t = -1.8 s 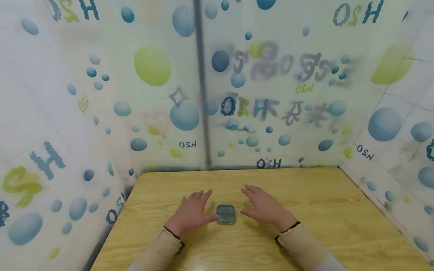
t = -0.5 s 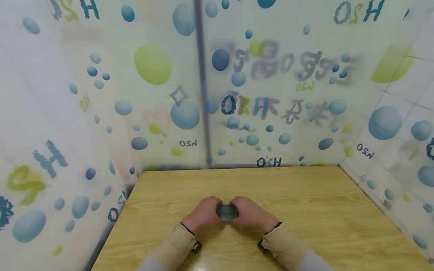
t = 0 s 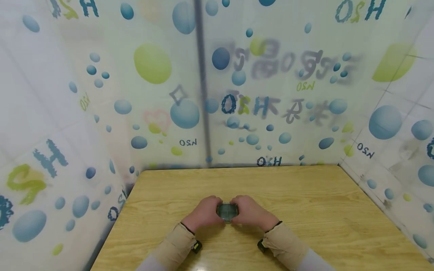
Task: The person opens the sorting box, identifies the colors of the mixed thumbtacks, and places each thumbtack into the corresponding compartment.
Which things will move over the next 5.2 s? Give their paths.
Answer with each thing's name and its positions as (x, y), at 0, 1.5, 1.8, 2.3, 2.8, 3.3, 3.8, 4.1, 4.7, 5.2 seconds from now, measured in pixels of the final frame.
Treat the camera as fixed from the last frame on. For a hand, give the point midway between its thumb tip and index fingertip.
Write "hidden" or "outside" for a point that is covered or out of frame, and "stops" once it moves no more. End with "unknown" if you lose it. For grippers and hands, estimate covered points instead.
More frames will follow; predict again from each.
right hand: (227, 215) (232, 198) (233, 198) (231, 197) (230, 196) (233, 192) (247, 184) (253, 197) (256, 206) (256, 208)

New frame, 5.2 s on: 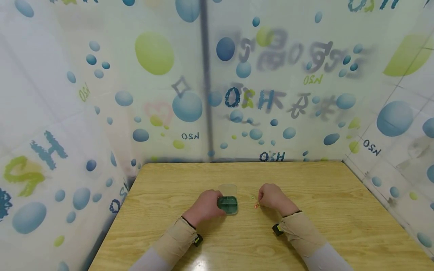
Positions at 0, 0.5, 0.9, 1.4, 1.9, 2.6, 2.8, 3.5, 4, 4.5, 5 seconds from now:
yellow thumbtack: hidden hidden hidden (259, 200) (259, 197) (259, 189) (261, 188) (267, 183) (272, 179) (266, 181) (258, 186)
right hand: (258, 204) (258, 204) (259, 203) (260, 201) (256, 198) (255, 190) (257, 189) (266, 183) (270, 179) (264, 182) (255, 186)

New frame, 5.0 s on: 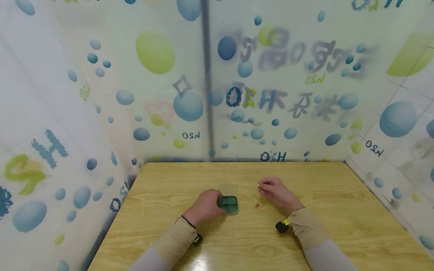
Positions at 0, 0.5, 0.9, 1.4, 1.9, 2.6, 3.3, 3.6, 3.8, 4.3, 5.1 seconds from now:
yellow thumbtack: (258, 186) (246, 193) (239, 195) (230, 200) (227, 200) stops
right hand: (255, 186) (242, 193) (236, 197) (226, 203) (224, 203) (223, 200) (227, 198) (247, 189) (252, 189) (250, 194) (249, 199)

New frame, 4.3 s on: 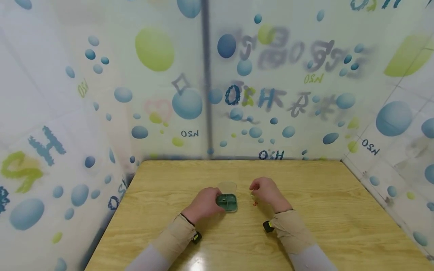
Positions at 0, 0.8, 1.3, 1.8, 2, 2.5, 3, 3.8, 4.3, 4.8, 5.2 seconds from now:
green thumbtack: (252, 194) hidden hidden hidden (250, 195) (249, 192) (248, 186) (253, 180) (260, 176) (266, 175) (263, 175)
right hand: (249, 192) (247, 197) (248, 196) (248, 196) (248, 196) (247, 195) (245, 188) (249, 181) (258, 176) (265, 173) (262, 174)

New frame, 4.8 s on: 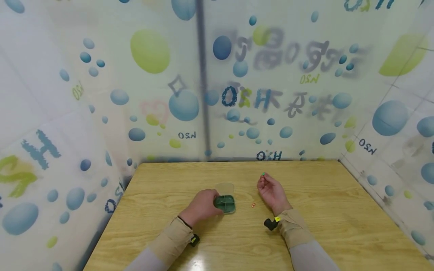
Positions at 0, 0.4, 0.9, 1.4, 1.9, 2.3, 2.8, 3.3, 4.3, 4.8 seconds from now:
green thumbtack: (263, 175) (261, 176) (253, 178) (244, 183) (235, 191) (232, 195) (231, 198) (230, 198) hidden hidden
right hand: (262, 174) (259, 175) (250, 178) (240, 183) (231, 191) (229, 196) (228, 199) (228, 200) (236, 194) (243, 197)

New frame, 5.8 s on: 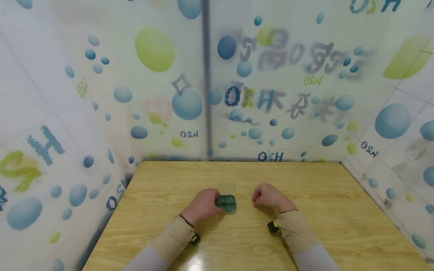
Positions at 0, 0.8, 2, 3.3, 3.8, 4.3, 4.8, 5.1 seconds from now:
red thumbtack: (254, 203) (253, 203) (250, 198) (251, 184) (258, 180) (264, 177) (272, 175) (274, 175)
right hand: (250, 204) (251, 204) (248, 199) (247, 186) (255, 181) (263, 178) (269, 175) (271, 175)

